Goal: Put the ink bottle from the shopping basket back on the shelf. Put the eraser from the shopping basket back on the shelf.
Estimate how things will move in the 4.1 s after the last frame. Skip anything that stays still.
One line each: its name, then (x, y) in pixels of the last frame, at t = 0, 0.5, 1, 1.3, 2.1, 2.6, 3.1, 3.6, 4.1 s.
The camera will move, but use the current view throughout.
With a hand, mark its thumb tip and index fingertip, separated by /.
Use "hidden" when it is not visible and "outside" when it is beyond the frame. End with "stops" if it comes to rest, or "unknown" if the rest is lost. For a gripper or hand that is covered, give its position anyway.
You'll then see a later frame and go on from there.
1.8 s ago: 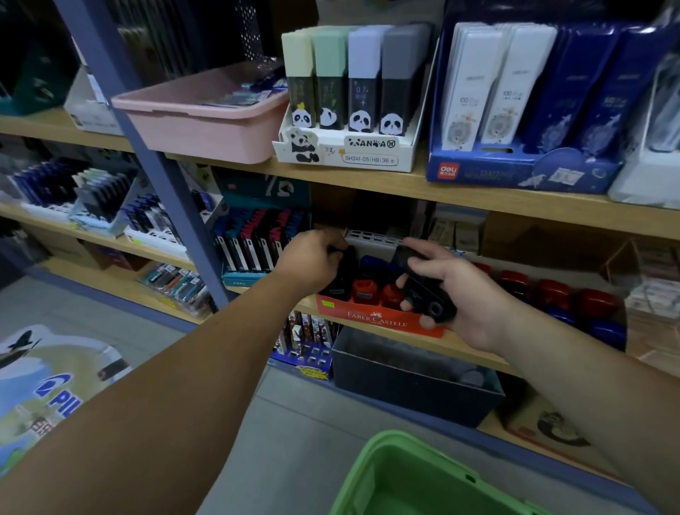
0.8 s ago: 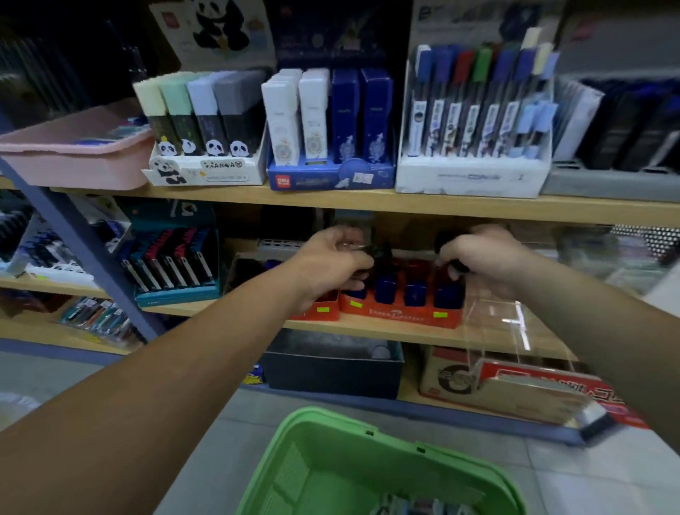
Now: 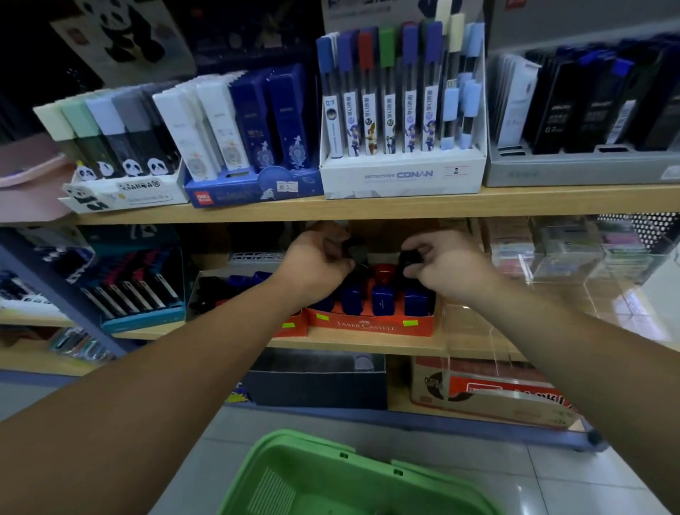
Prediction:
black ink bottle: (356, 253) (380, 272) (383, 269) hidden hidden hidden hidden hidden hidden
black ink bottle: (410, 261) (416, 270) (425, 247) (422, 254) (420, 261) (420, 274) hidden hidden hidden
left hand: (353, 260)/(348, 241) (371, 277)/(377, 262) (373, 271)/(376, 265) (370, 280)/(389, 273) (414, 263)/(417, 237) (415, 277)/(420, 261) (416, 278)/(420, 281) (390, 379)/(400, 374) outside
right hand: (403, 274)/(398, 246) (416, 270)/(407, 250) (418, 252)/(418, 245) (414, 256)/(430, 248) (439, 280)/(444, 262) (446, 281)/(447, 258) (445, 285)/(449, 268) (400, 435)/(428, 430) outside

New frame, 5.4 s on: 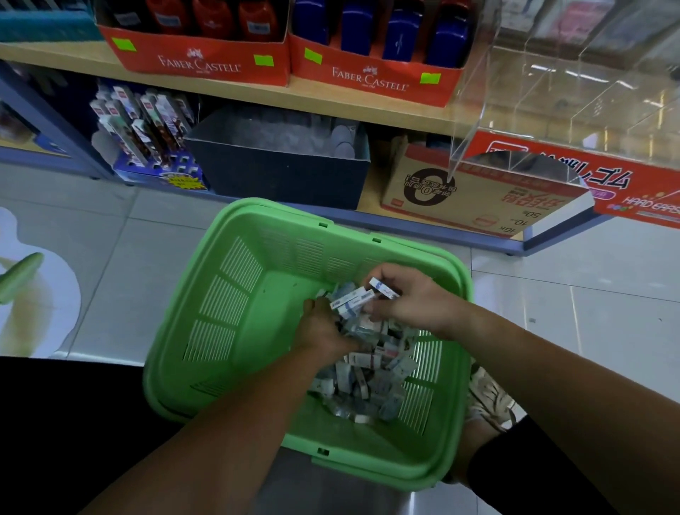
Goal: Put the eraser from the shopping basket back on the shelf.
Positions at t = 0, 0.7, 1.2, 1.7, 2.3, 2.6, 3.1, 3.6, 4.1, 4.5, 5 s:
handful of small erasers: (367, 294) (380, 298) (391, 292) (401, 277) (559, 225) (550, 141) (563, 90) outside outside outside outside
white eraser with orange label: hidden hidden hidden hidden hidden hidden (427, 135) (525, 95) (573, 95) (570, 81) (510, 138)
white eraser with blue label: hidden hidden hidden hidden (418, 142) (467, 19) (454, 63) (625, 30) (661, 35) outside (618, 106)
eraser with pale green label: hidden hidden hidden hidden hidden hidden (537, 66) outside outside outside outside
left hand: (367, 346)/(336, 309) (375, 319)/(343, 298) (371, 324)/(357, 298) (350, 309)/(350, 307) (477, 162)/(470, 171) (515, 0)/(523, 66) (478, 68)/(497, 64) outside/(650, 25) outside outside outside
right hand: (367, 310)/(367, 296) (369, 283)/(363, 282) (373, 292)/(382, 300) (376, 277)/(389, 293) (508, 106)/(455, 191) (476, 81)/(495, 72) (541, 57)/(548, 34) outside outside outside outside

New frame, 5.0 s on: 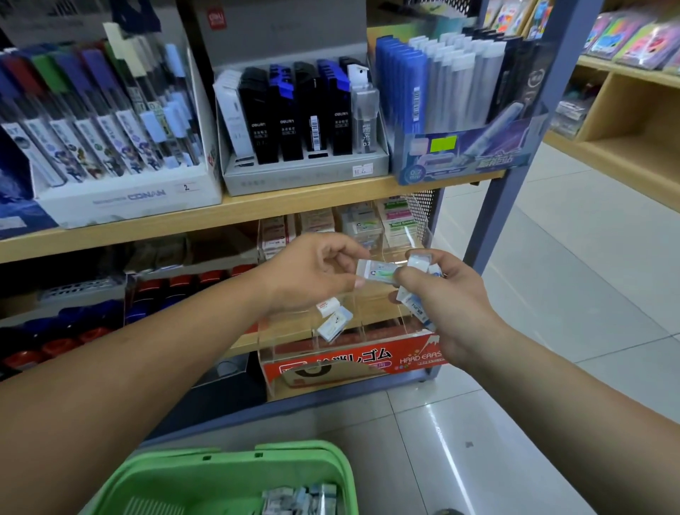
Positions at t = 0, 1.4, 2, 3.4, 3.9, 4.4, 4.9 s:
handful of small erasers: (419, 289) (418, 298) (414, 303) (346, 314) (356, 329) (340, 323) (395, 299)
white eraser with orange label: (328, 307) (328, 307) (328, 307) (298, 310) (292, 349) stops
white eraser with blue label: (335, 324) (343, 332) (333, 334) hidden hidden hidden (337, 342)
eraser with pale green label: (379, 272) (371, 289) (371, 289) hidden hidden hidden hidden
eraser with dark green sleeve: hidden hidden hidden hidden hidden (336, 315) (391, 313)
left hand: (365, 282)/(370, 260) (330, 329)/(348, 308) (341, 337)/(340, 321) (278, 320)/(295, 293) (291, 340)/(287, 339) (330, 336)/(317, 311) (336, 299)/(342, 266)
right hand: (392, 269)/(401, 253) (395, 279)/(403, 263) (388, 283)/(397, 264) (314, 307)/(318, 284) (324, 292)/(324, 291) (319, 284)/(318, 293) (367, 277)/(373, 273)

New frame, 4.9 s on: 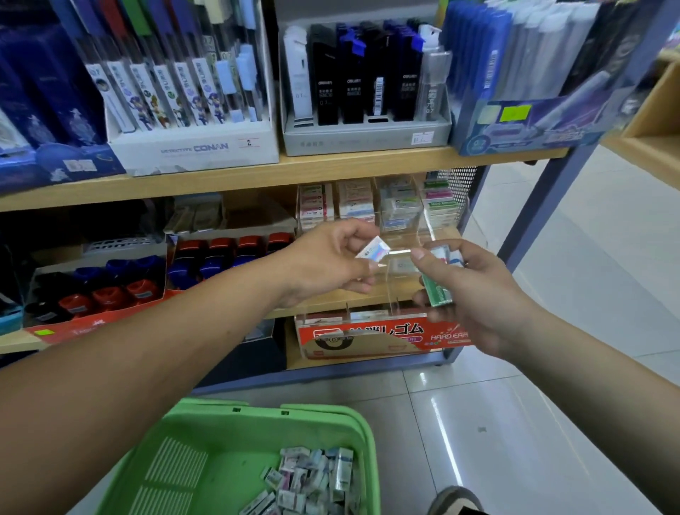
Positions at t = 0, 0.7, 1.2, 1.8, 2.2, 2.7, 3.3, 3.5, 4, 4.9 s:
handful of small erasers: (439, 274) (463, 278) (466, 274) (530, 267) (534, 295) (479, 267) (404, 258) (409, 250) (495, 258) (470, 259)
small white and blue eraser: (373, 251) (402, 288) (421, 312) stops
eraser with dark green sleeve: (433, 288) (456, 285) (439, 280) (467, 277) (480, 297) hidden hidden hidden (466, 305) (466, 305)
white eraser with pink label: hidden hidden (458, 262) (490, 276) (511, 286) (440, 271) (330, 272) (341, 280) (416, 276) (424, 264)
light blue wrapped eraser: hidden hidden hidden hidden hidden hidden (391, 247) (397, 246) (481, 253) (456, 253)
left hand: (378, 269)/(385, 238) (422, 308)/(416, 312) (422, 267)/(437, 256) (448, 274)/(450, 267) (469, 294)/(468, 303) (437, 264)/(434, 258) (317, 290)/(321, 257) (333, 286)/(335, 272) (398, 272)/(406, 267) (415, 247)/(416, 250)
right hand: (414, 249)/(416, 247) (461, 278)/(452, 250) (444, 267)/(446, 245) (512, 242)/(518, 240) (532, 290)/(512, 261) (455, 265)/(456, 235) (376, 258)/(375, 225) (388, 260)/(393, 218) (480, 254)/(487, 255) (457, 253)/(459, 253)

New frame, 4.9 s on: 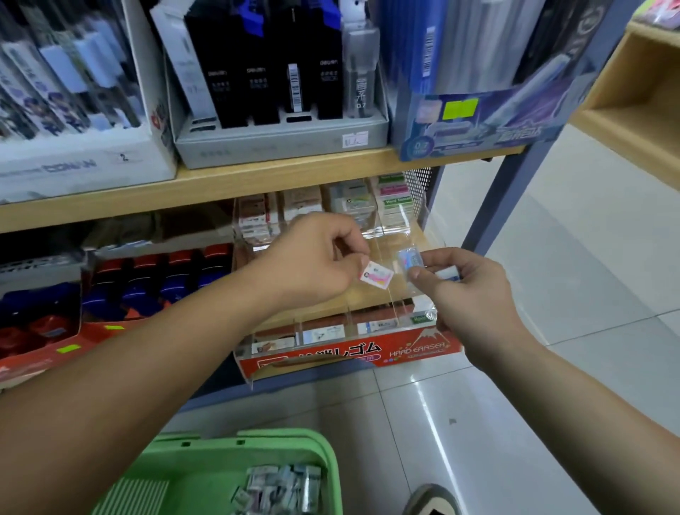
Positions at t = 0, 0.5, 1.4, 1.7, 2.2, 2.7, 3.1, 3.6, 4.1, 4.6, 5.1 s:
white eraser with pink label: (377, 275) (375, 313) (375, 313) (375, 313) (375, 313) (375, 313) (375, 313) (375, 313) (375, 313) hidden hidden
light blue wrapped eraser: (410, 261) (419, 276) (365, 248) (364, 262) hidden hidden hidden hidden hidden hidden hidden
white eraser with blue stripe: hidden hidden (411, 269) (406, 264) (369, 264) (305, 267) (318, 287) (374, 290) hidden hidden hidden
left hand: (364, 259)/(365, 262) (359, 296)/(358, 303) (354, 232)/(368, 227) (357, 250)/(364, 250) (364, 248)/(373, 237) (295, 276)/(306, 256) (302, 299)/(302, 283) (366, 279)/(371, 283) (371, 298)/(380, 289) (258, 403)/(254, 421) outside
right hand: (411, 262)/(413, 262) (424, 270)/(424, 268) (404, 262)/(404, 238) (400, 261)/(401, 254) (374, 270)/(375, 268) (329, 280)/(326, 272) (336, 275)/(338, 268) (405, 254)/(399, 260) (399, 277)/(395, 278) (269, 452)/(281, 448) outside

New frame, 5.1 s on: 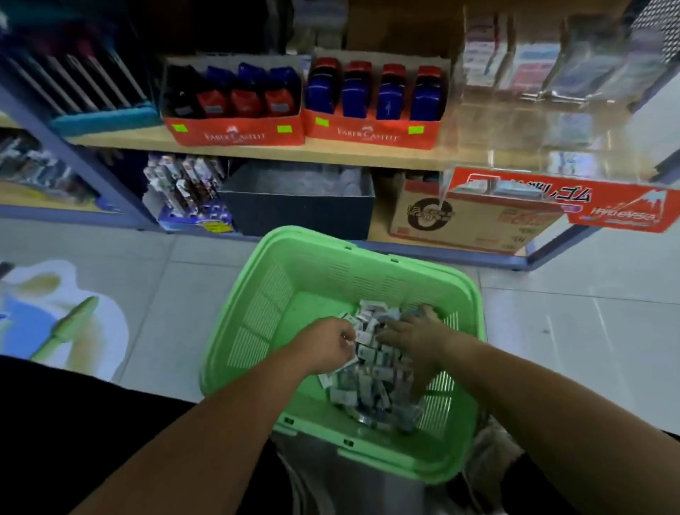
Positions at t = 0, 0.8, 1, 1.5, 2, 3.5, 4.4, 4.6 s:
handful of wrapped erasers: hidden hidden (394, 312) (406, 320) (411, 327) (530, 129) (647, 90) (666, 95)
white eraser with lime label: hidden hidden hidden hidden hidden (453, 147) (525, 83) (570, 104)
white eraser with red label: hidden hidden hidden hidden hidden (393, 134) (483, 54) (539, 71)
left hand: (351, 350)/(353, 342) (346, 378)/(346, 360) (354, 361)/(350, 335) (376, 365)/(370, 325) (380, 362)/(371, 338) (431, 150)/(443, 147) (511, 85)/(513, 68) (554, 99)/(561, 90)
right hand: (409, 386)/(376, 334) (401, 343)/(376, 331) (390, 320)/(377, 316) (377, 303)/(384, 306) (387, 318)/(383, 312) (470, 151)/(479, 129) (625, 74)/(612, 93) (635, 86)/(626, 100)

